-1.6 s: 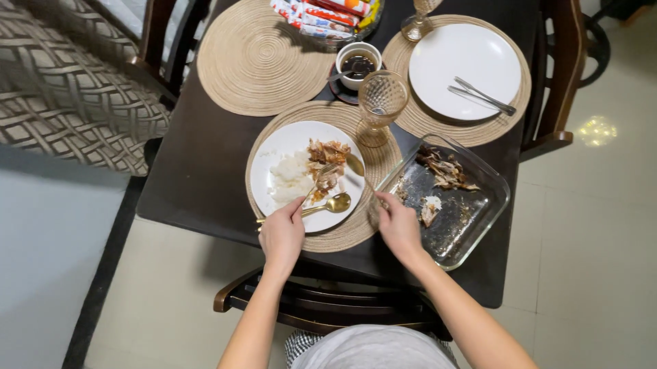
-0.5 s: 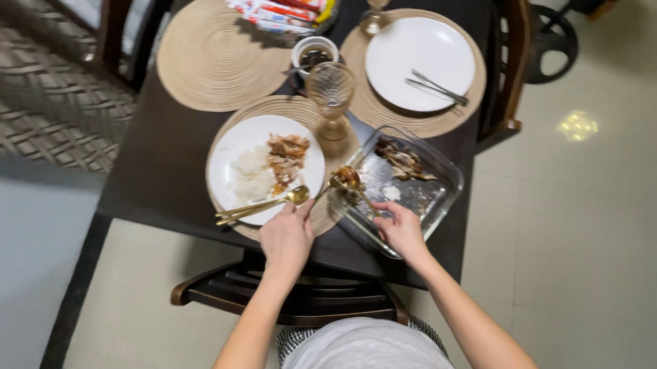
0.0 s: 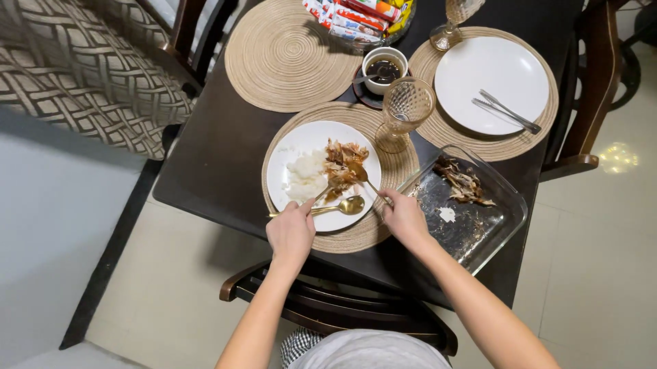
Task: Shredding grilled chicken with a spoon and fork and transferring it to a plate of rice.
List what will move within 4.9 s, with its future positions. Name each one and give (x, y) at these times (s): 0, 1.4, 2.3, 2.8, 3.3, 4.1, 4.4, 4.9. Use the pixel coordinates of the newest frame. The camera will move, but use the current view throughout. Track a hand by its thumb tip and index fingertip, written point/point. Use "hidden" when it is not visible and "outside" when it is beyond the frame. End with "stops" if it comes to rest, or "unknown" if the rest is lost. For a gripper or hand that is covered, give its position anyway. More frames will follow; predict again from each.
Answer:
gold spoon: (370, 184) (357, 180) (363, 182) (358, 184) (366, 187) (469, 220) (475, 216) (479, 230)
gold fork: (322, 194) (323, 190) (332, 191) (329, 197) (319, 207) (433, 211) (434, 225) (426, 235)
left hand: (309, 213)/(312, 199) (310, 214)/(315, 197) (320, 213)/(324, 198) (317, 219)/(321, 202) (304, 228)/(308, 212) (414, 228)/(423, 215) (412, 250)/(422, 233) (403, 256)/(405, 245)
right hand: (385, 206)/(379, 193) (384, 206)/(373, 188) (385, 212)/(379, 192) (380, 214)/(373, 193) (388, 220)/(378, 202) (487, 250)/(482, 231) (492, 241)/(484, 223) (494, 259)/(492, 244)

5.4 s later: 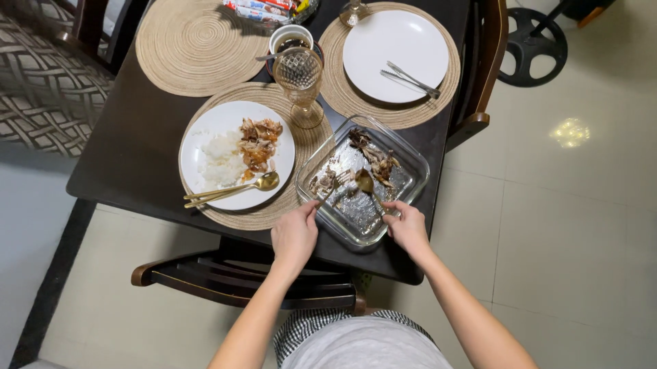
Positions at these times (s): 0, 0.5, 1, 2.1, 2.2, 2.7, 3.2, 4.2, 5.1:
gold spoon: (373, 195) (365, 195) (299, 164) (283, 151) (283, 150) (279, 149) (272, 160) (267, 155) (321, 158)
gold fork: (328, 194) (324, 197) (250, 179) (238, 168) (238, 168) (236, 170) (225, 166) (222, 171) (259, 163)
left hand: (313, 209)/(316, 202) (309, 207)/(315, 203) (236, 189)/(241, 183) (224, 188)/(231, 174) (224, 192)/(232, 175) (223, 193)/(230, 175) (209, 189)/(215, 172) (208, 197)/(213, 181) (245, 184)/(252, 169)
right hand: (386, 217)/(383, 205) (380, 217)/(374, 207) (316, 188)/(313, 177) (307, 179)/(295, 160) (308, 180)/(296, 159) (303, 175)/(294, 159) (301, 186)/(287, 167) (291, 178)/(282, 160) (329, 192)/(330, 177)

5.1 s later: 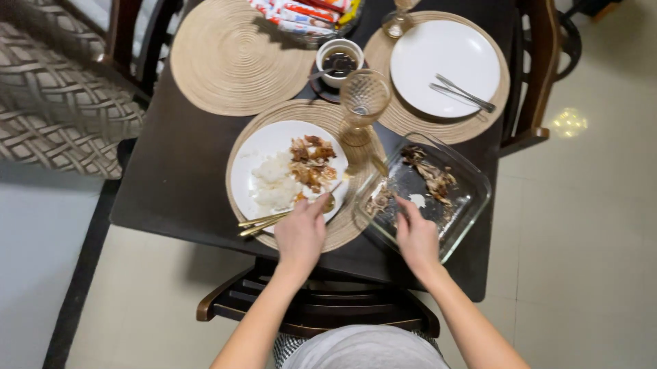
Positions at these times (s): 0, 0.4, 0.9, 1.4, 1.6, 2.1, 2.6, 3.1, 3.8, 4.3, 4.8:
gold spoon: (388, 179) (445, 203) (441, 191) (444, 181) (450, 186) (445, 182) (467, 213) (470, 195) (450, 202) (439, 202) (359, 182)
gold fork: (333, 191) (400, 188) (406, 193) (412, 191) (415, 186) (406, 192) (422, 223) (425, 227) (414, 235) (386, 217) (291, 205)
left hand: (319, 213)/(326, 196) (384, 211)/(391, 193) (390, 218)/(395, 200) (394, 221)/(399, 203) (399, 216)/(404, 196) (388, 223)/(394, 203) (404, 253)/(410, 234) (404, 256)/(413, 234) (394, 264)/(401, 241) (368, 247)/(372, 237) (278, 225)/(286, 209)
right hand: (398, 215)/(398, 199) (455, 229)/(456, 215) (458, 209)/(445, 192) (463, 205)/(457, 192) (468, 209)/(463, 196) (463, 202)/(453, 188) (490, 237)/(482, 223) (494, 220)/(485, 207) (479, 226)/(462, 208) (454, 229)/(450, 217) (381, 205)/(375, 192)

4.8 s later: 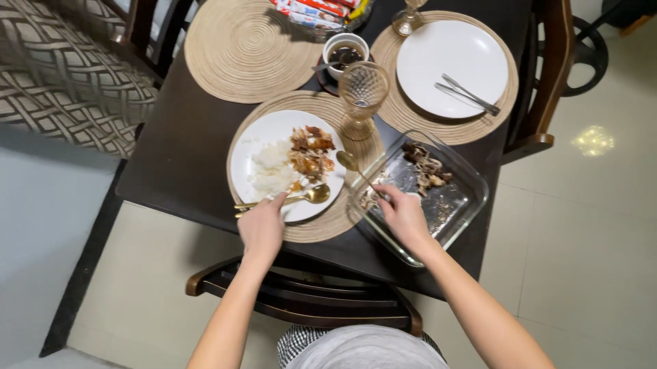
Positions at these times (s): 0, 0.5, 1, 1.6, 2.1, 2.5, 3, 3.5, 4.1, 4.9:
gold spoon: (360, 174) (336, 173) (340, 167) (353, 169) (449, 198) (454, 201) (457, 199) (461, 192) (432, 205) (339, 170)
gold fork: (291, 191) (300, 178) (298, 178) (291, 171) (396, 190) (398, 193) (424, 196) (418, 213) (397, 203) (303, 177)
left hand: (276, 208)/(285, 194) (284, 198)/(288, 185) (281, 202)/(288, 185) (274, 199)/(281, 180) (368, 211)/(383, 195) (372, 212)/(382, 197) (403, 218)/(412, 200) (396, 236)/(403, 219) (374, 225)/(385, 210) (283, 193)/(290, 186)
right hand: (380, 200)/(376, 186) (366, 205)/(355, 183) (369, 192)/(354, 174) (366, 199)/(363, 184) (453, 229)/(456, 214) (461, 229)/(463, 214) (475, 226)/(470, 211) (479, 215)/(471, 201) (447, 234)/(445, 221) (360, 194)/(351, 181)

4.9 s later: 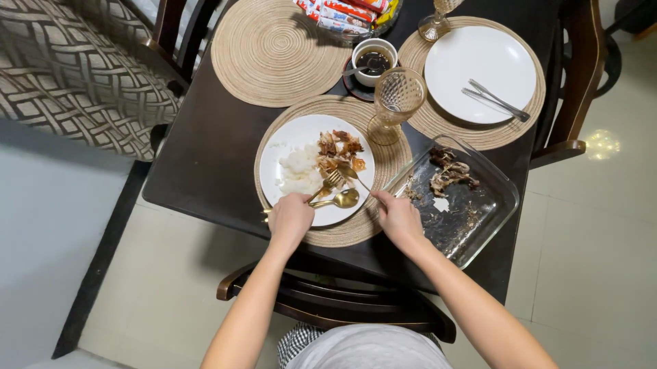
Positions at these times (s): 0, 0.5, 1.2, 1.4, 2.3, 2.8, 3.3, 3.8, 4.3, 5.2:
gold spoon: (359, 181) (360, 180) (348, 182) (351, 180) (472, 219) (465, 211) (470, 201) (483, 194) (464, 206) (369, 179)
gold fork: (322, 189) (316, 186) (316, 186) (315, 184) (421, 175) (416, 190) (423, 192) (423, 185) (437, 195) (318, 193)
left hand: (303, 205)/(310, 197) (295, 205)/(305, 195) (301, 208)/(307, 192) (298, 208)/(304, 190) (398, 190)/(408, 180) (394, 217)/(400, 197) (396, 211)/(408, 196) (397, 208)/(408, 191) (412, 214)/(424, 198) (301, 219)/(304, 203)
right hand: (381, 206)/(372, 193) (384, 207)/(373, 190) (372, 209)/(361, 193) (376, 208)/(366, 193) (479, 247)/(478, 233) (473, 238)/(472, 223) (476, 224)/(474, 210) (489, 222)/(489, 207) (468, 229)/(467, 218) (384, 201)/(379, 189)

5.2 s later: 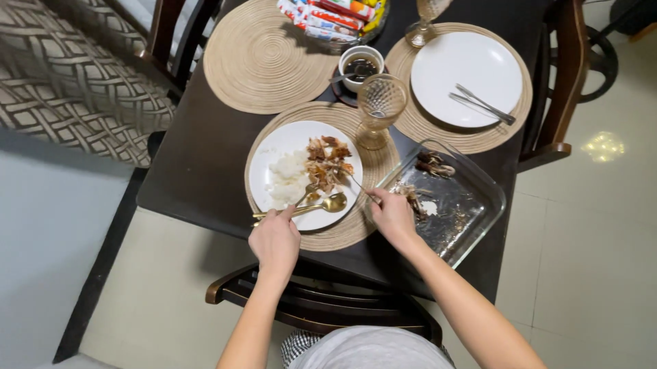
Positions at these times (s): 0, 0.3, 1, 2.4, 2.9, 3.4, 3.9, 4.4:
gold spoon: (356, 181) (359, 177) (415, 225) (443, 128) (457, 115) stops
gold fork: (305, 196) (301, 195) (383, 216) (442, 131) (450, 122) stops
amber glass goblet: (380, 109) (380, 109) (380, 109) (380, 109) (391, 121) (369, 115) (278, 82) (281, 79)
white sauce cup on dark saucer: (360, 70) (360, 70) (360, 70) (360, 70) (360, 70) (360, 70) (377, 89) (379, 97)
left hand: (289, 221)/(292, 206) (289, 217)/(292, 204) (363, 235)/(361, 223) (435, 152)/(428, 140) (412, 140)/(372, 96) (395, 135)/(335, 92) (300, 93)/(242, 59) (280, 142)/(270, 130)
right hand: (373, 204)/(368, 192) (372, 206)/(370, 192) (421, 251)/(421, 239) (453, 146)/(455, 147) (408, 155)/(415, 137) (390, 151)/(403, 129) (393, 123)/(397, 119) (393, 122)/(401, 118)

